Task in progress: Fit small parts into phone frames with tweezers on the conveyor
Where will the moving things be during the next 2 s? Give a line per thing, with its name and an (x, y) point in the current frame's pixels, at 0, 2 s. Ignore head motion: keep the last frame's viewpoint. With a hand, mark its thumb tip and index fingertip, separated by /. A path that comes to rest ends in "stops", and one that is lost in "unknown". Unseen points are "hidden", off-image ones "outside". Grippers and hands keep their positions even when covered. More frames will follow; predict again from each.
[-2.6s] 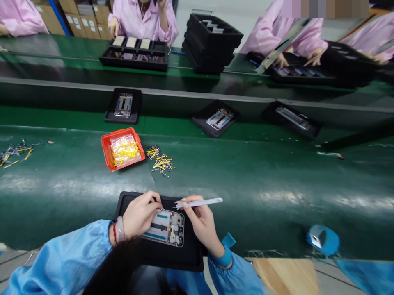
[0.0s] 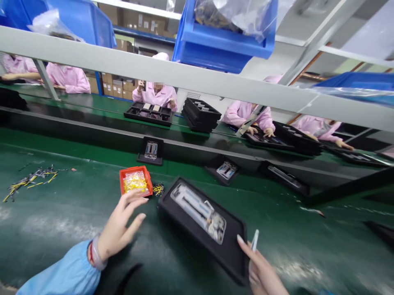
black tray with phone frame: (202, 225) (191, 155)
black tray with phone frame: (151, 151) (158, 146)
left hand: (140, 214)/(147, 203) (134, 206)/(136, 196)
right hand: (231, 228)/(237, 235) (163, 151)/(167, 151)

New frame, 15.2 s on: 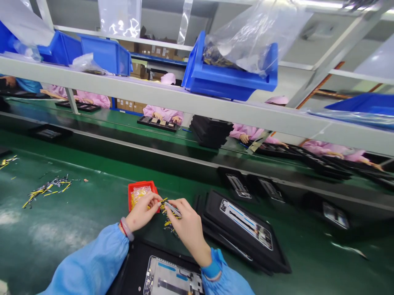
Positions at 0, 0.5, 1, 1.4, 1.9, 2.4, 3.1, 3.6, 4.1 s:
silver tweezers: (173, 210) (161, 196) (159, 196) (160, 196) (159, 196) (156, 198) (155, 200) (166, 196) (176, 206)
small black part with yellow backing: (163, 201) (154, 194) (151, 193) (145, 187) (149, 192) (148, 195) (147, 197) (144, 189) (155, 197)
left hand: (160, 203)/(161, 204) (149, 198)/(153, 199) (146, 196)/(150, 196) (141, 192)/(145, 194) (142, 195)/(148, 197) (142, 200)/(150, 201) (142, 199)/(151, 200) (139, 193)/(145, 192) (155, 198)/(156, 204)
right hand: (170, 208)/(166, 207) (158, 196)/(153, 195) (155, 197)/(152, 195) (157, 197)/(153, 198) (153, 197)/(150, 197) (152, 201)/(148, 201) (152, 202)/(148, 203) (158, 197)/(157, 200) (166, 204)/(165, 210)

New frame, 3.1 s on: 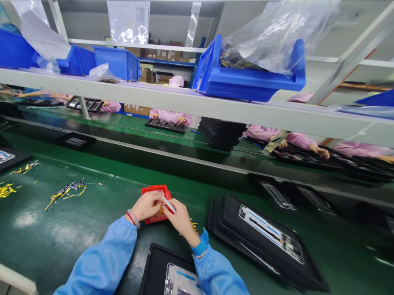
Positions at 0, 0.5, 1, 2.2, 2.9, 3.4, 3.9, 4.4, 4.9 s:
silver tweezers: (168, 205) (180, 201) (191, 213) (242, 280) (232, 280) (233, 285) (230, 284) (230, 285) (230, 270)
small black part with yellow backing: (160, 202) (156, 193) (169, 203) (201, 278) (205, 278) (204, 279) (205, 281) (205, 281) (199, 275)
left hand: (155, 204)/(164, 205) (152, 198)/(157, 196) (169, 204)/(170, 209) (194, 286)/outside (195, 276)/(200, 285) (192, 278)/(199, 285) (198, 283)/(200, 291) (200, 289)/(199, 290) (193, 286)/(199, 286)
right hand: (165, 208)/(161, 208) (172, 203)/(170, 205) (181, 210)/(180, 217) (246, 268)/(233, 279) (223, 281)/(217, 278) (221, 284)/(217, 286) (217, 281)/(215, 286) (220, 285)/(213, 287) (222, 272)/(221, 263)

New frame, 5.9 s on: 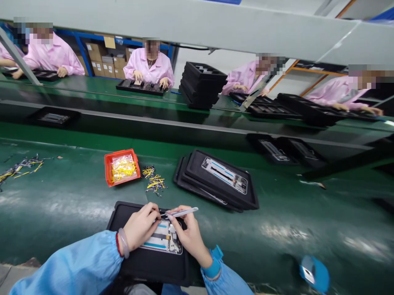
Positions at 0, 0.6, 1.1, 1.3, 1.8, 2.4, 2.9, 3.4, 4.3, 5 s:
silver tweezers: (181, 213) (180, 213) (179, 216) (179, 216) (181, 215) (180, 219) (193, 217) (182, 219) (182, 220) (206, 216)
right hand: (171, 216)/(174, 213) (170, 216)/(172, 213) (168, 217)/(167, 218) (168, 217)/(168, 218) (170, 216)/(171, 216) (170, 219)/(169, 220) (179, 217)/(180, 218) (171, 219)/(171, 220) (172, 219)/(171, 221) (192, 214)/(199, 206)

